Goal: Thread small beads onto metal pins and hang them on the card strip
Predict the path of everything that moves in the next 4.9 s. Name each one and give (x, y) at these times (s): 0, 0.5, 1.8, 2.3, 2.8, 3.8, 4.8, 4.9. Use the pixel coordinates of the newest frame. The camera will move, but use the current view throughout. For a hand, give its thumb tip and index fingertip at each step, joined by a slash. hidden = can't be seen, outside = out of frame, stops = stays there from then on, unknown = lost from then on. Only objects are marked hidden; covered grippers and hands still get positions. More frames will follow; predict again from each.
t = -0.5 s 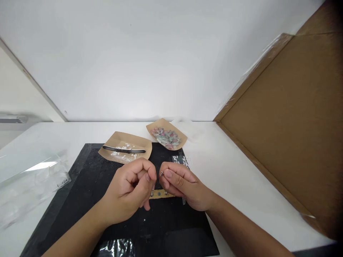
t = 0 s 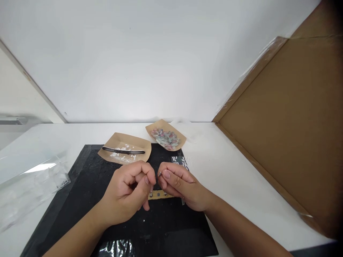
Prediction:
small decorated nail tip: (160, 174) (160, 175) (161, 176) (159, 172) (159, 164) (162, 159) (163, 182) (163, 183)
left hand: (150, 176)/(152, 184) (149, 175)/(151, 188) (146, 173)/(149, 180) (149, 173)/(149, 181) (148, 170)/(148, 176) (152, 171)/(155, 170) (158, 185)/(163, 184) (158, 186)/(163, 185)
right hand: (164, 170)/(165, 186) (164, 171)/(165, 187) (165, 171)/(165, 187) (163, 168)/(162, 182) (161, 162)/(160, 175) (164, 159)/(161, 171) (165, 174)/(172, 192) (164, 175)/(172, 192)

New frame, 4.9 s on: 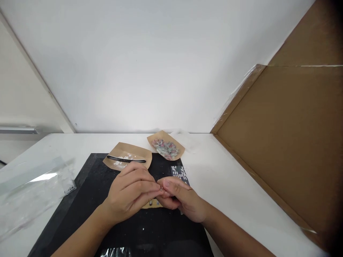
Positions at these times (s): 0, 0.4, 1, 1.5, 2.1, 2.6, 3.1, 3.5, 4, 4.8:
small decorated nail tip: (162, 188) (161, 188) (161, 187) (161, 188) (162, 188) (162, 188) (162, 188) (163, 184) (160, 179) (160, 177)
left hand: (157, 190)/(162, 189) (155, 190)/(159, 190) (156, 189)/(159, 188) (158, 189)/(160, 190) (160, 190)/(162, 189) (157, 190)/(162, 191) (159, 192)/(162, 191) (156, 190)/(163, 185) (152, 182)/(158, 182) (155, 183)/(160, 179)
right hand: (162, 180)/(170, 197) (163, 179)/(173, 197) (163, 179)/(172, 197) (164, 180)/(174, 198) (164, 180)/(173, 198) (165, 181)/(174, 199) (165, 181)/(175, 199) (165, 178)/(175, 194) (163, 174)/(173, 190) (163, 172)/(175, 190)

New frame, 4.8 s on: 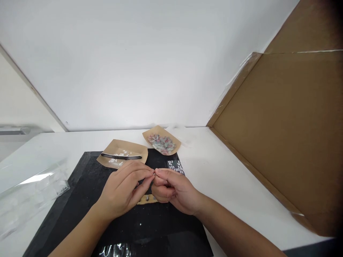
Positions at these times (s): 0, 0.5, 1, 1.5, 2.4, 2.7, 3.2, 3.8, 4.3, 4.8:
small decorated nail tip: (154, 173) (152, 170) (151, 171) (152, 169) (154, 168) (153, 168) (153, 169) (153, 169) (154, 168) (159, 163)
left hand: (149, 179)/(154, 175) (145, 175)/(150, 174) (146, 174)/(149, 175) (147, 175)/(152, 172) (148, 173)/(155, 170) (147, 172)/(154, 169) (146, 173)/(154, 171) (145, 172)/(152, 170) (145, 171)/(151, 170) (144, 170)/(149, 170)
right hand: (157, 168)/(170, 185) (156, 165)/(158, 185) (153, 170)/(154, 182) (155, 165)/(156, 179) (155, 164)/(158, 180) (155, 164)/(158, 179) (157, 164)/(160, 181) (157, 164)/(160, 180) (157, 164)/(161, 179) (161, 159)/(163, 173)

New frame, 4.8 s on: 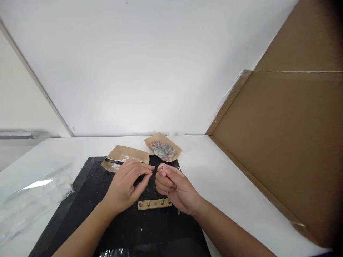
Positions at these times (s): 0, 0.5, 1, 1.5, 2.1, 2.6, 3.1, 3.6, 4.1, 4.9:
small decorated nail tip: (162, 168) (162, 167) (162, 166) (158, 172) (155, 174) (154, 185) (153, 189) (155, 192) (157, 199) (157, 201)
left hand: (147, 175)/(152, 175) (144, 168)/(144, 171) (138, 162)/(141, 154) (135, 159)/(138, 154) (133, 158)/(131, 159) (127, 158)/(133, 152) (129, 157)/(125, 160) (132, 160)/(136, 154) (152, 216)/(149, 193) (151, 208)/(150, 203)
right hand: (163, 164)/(166, 178) (164, 164)/(166, 177) (164, 162)/(163, 175) (158, 169)/(158, 171) (158, 173)/(155, 176) (154, 185)/(153, 188) (154, 190)/(155, 190) (157, 194)/(156, 194) (161, 202)/(155, 204) (160, 204)/(157, 204)

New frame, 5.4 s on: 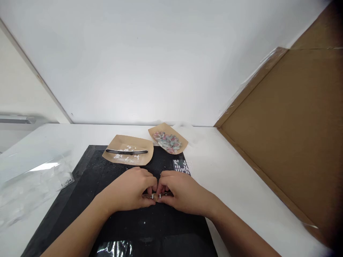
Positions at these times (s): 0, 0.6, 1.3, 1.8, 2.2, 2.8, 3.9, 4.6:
small decorated nail tip: (152, 196) (152, 196) (161, 174) (164, 181) (167, 179) (164, 177) (161, 176) (161, 176)
left hand: (152, 202)/(153, 195) (156, 201)/(155, 202) (159, 174)/(161, 173) (159, 180)/(158, 179) (158, 180)/(163, 183) (157, 179)/(157, 181) (160, 179)/(158, 178) (158, 181)/(154, 180)
right hand: (162, 199)/(161, 196) (162, 200)/(161, 195) (158, 179)/(162, 180) (162, 186)/(164, 191) (165, 182)/(163, 191) (162, 180)/(161, 187) (164, 174)/(165, 189) (162, 176)/(163, 187)

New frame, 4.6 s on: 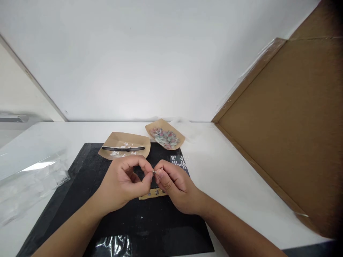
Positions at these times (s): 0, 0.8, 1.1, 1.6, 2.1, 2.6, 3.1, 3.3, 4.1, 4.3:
small decorated nail tip: (156, 171) (158, 168) (159, 167) (158, 167) (157, 167) (158, 167) (162, 163) (161, 163) (158, 168) (158, 168)
left hand: (153, 176)/(150, 176) (153, 169)/(156, 168) (145, 161)/(150, 162) (148, 161)/(150, 163) (147, 163)/(145, 171) (144, 178)/(146, 179) (145, 176)/(147, 175) (146, 176)/(148, 174) (146, 177)/(148, 178) (145, 177)/(148, 179)
right hand: (157, 171)/(159, 183) (161, 165)/(162, 181) (163, 165)/(165, 181) (162, 165)/(165, 182) (160, 165)/(161, 179) (161, 166)/(162, 179) (165, 162)/(166, 176) (165, 162)/(166, 176) (162, 166)/(162, 178) (161, 167)/(162, 178)

